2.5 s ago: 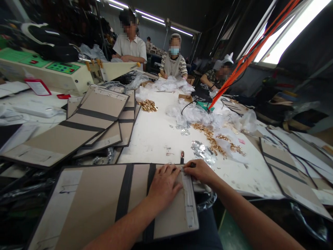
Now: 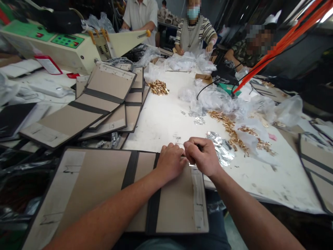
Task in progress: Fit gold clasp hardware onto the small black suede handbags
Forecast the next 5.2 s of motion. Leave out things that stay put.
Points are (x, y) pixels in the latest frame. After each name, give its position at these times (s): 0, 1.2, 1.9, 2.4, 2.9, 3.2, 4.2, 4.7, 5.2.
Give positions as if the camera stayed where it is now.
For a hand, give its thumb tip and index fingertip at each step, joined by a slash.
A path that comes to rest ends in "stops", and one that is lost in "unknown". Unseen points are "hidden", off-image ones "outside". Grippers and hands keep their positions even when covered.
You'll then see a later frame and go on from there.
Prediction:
black handbag panel with beige backing: (133, 191) (134, 193) (136, 192) (137, 184) (137, 181) (136, 180) (141, 163) hidden hidden
small hand tool with pale handle: (195, 153) (204, 162) (207, 170) (209, 189) (210, 183) (209, 186) (204, 179) (220, 129) (221, 126)
left hand: (187, 157)/(185, 157) (189, 159)/(186, 158) (183, 232)/(199, 201) (188, 233)/(203, 196) (187, 230)/(201, 191) (187, 230)/(202, 191) (178, 188)/(193, 184) unknown
right hand: (185, 144)/(193, 159) (207, 146)/(210, 161) (203, 152)/(208, 168) (201, 187)/(198, 180) (202, 184)/(201, 181) (203, 185)/(201, 184) (200, 179)/(200, 182) (216, 132)/(215, 129) (216, 129)/(216, 129)

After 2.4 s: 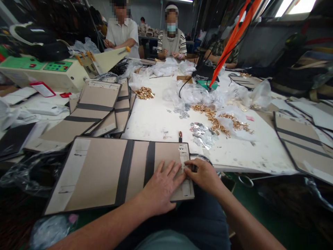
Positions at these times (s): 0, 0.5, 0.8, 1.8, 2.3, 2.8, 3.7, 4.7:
black handbag panel with beige backing: (129, 172) (130, 171) (129, 170) (133, 158) hidden hidden (128, 172) (128, 172)
small hand tool with pale handle: (194, 168) (194, 164) (193, 165) (188, 161) (200, 119) (200, 115) (193, 164) (192, 162)
small silver backing plate: hidden hidden hidden hidden hidden (194, 119) (183, 165) (183, 164)
left hand: (177, 205)/(187, 173) (177, 204)/(186, 170) (176, 204)/(186, 170) (169, 175)/(182, 169) unknown
right hand: (186, 168)/(184, 163) (187, 165)/(186, 164) (187, 166)/(186, 166) (185, 161)/(185, 163) (197, 121)/(197, 120) (196, 119)/(196, 119) (184, 168)/(183, 162) (185, 163)/(183, 163)

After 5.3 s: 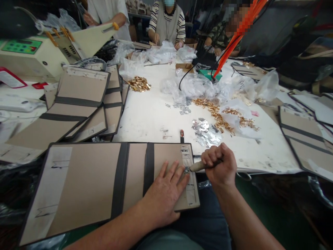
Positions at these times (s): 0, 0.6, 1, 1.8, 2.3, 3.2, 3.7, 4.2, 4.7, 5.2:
black handbag panel with beige backing: (125, 179) (125, 180) (124, 182) (125, 180) (99, 218) hidden hidden hidden (201, 199) (200, 196)
small hand tool with pale handle: (200, 165) (189, 167) (186, 167) (181, 169) (229, 243) hidden (269, 202) (198, 161) (178, 149) (178, 167)
left hand: (182, 213)/(190, 176) (180, 214)/(189, 177) (179, 217)/(189, 178) (179, 214)/(187, 178) (171, 223)/(186, 196) unknown
right hand: (222, 143)/(221, 158) (193, 146)/(198, 164) (185, 150)/(191, 168) (193, 152)/(196, 170) (224, 207)/(222, 218) unknown

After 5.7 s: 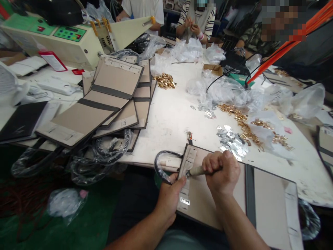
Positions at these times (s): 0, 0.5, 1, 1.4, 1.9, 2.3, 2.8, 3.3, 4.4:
black handbag panel with beige backing: (237, 198) (237, 200) (232, 204) (242, 203) (246, 215) (246, 210) (237, 202) (235, 195) (224, 206)
small hand tool with pale handle: (200, 170) (191, 175) (186, 170) (190, 183) (205, 167) (199, 162) (199, 165) (198, 163) (208, 171)
left hand: (188, 177)/(188, 177) (188, 179)/(188, 177) (187, 179)/(188, 179) (189, 182)/(188, 179) (192, 194)/(189, 188) (183, 178)/(184, 158) (188, 170)/(192, 153) (184, 166)/(189, 151) (187, 173)/(188, 152)
right hand: (225, 152)/(220, 168) (199, 155)/(201, 174) (191, 157)/(198, 177) (212, 167)/(209, 187) (200, 166)/(198, 164) (198, 161)/(196, 162) (198, 162)/(195, 163) (198, 162)/(194, 159) (192, 156)/(189, 155)

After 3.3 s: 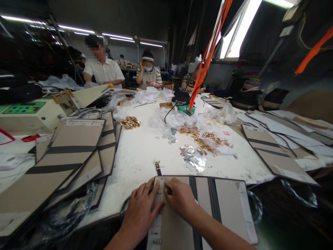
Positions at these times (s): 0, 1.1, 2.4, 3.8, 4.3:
black handbag panel with beige backing: (204, 208) (202, 222) (208, 217) hidden (203, 212)
small hand tool with pale handle: (169, 191) (176, 196) (171, 181) (145, 179) (149, 183)
small silver backing plate: hidden (155, 187) (162, 185) (153, 189) (153, 189)
left hand: (159, 200)/(160, 182) (162, 207)/(158, 184) (161, 185)/(159, 186) unknown
right hand: (169, 190)/(166, 188) (161, 186)/(159, 187) (165, 185)/(168, 186) (139, 169)/(147, 180) (154, 162)/(158, 175)

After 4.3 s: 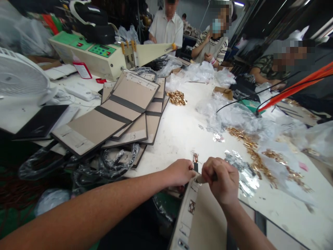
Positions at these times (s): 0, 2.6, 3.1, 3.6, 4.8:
black handbag panel with beige backing: (237, 233) hidden hidden outside outside
black handbag panel with beige backing: (116, 111) (114, 118) (110, 131) (119, 211) (145, 199)
small hand tool with pale handle: (203, 178) hidden hidden hidden (223, 202)
left hand: (195, 172)/(194, 173) (126, 81)/(118, 78) (173, 63)/(168, 65) outside/(199, 216) (212, 209)/(211, 186)

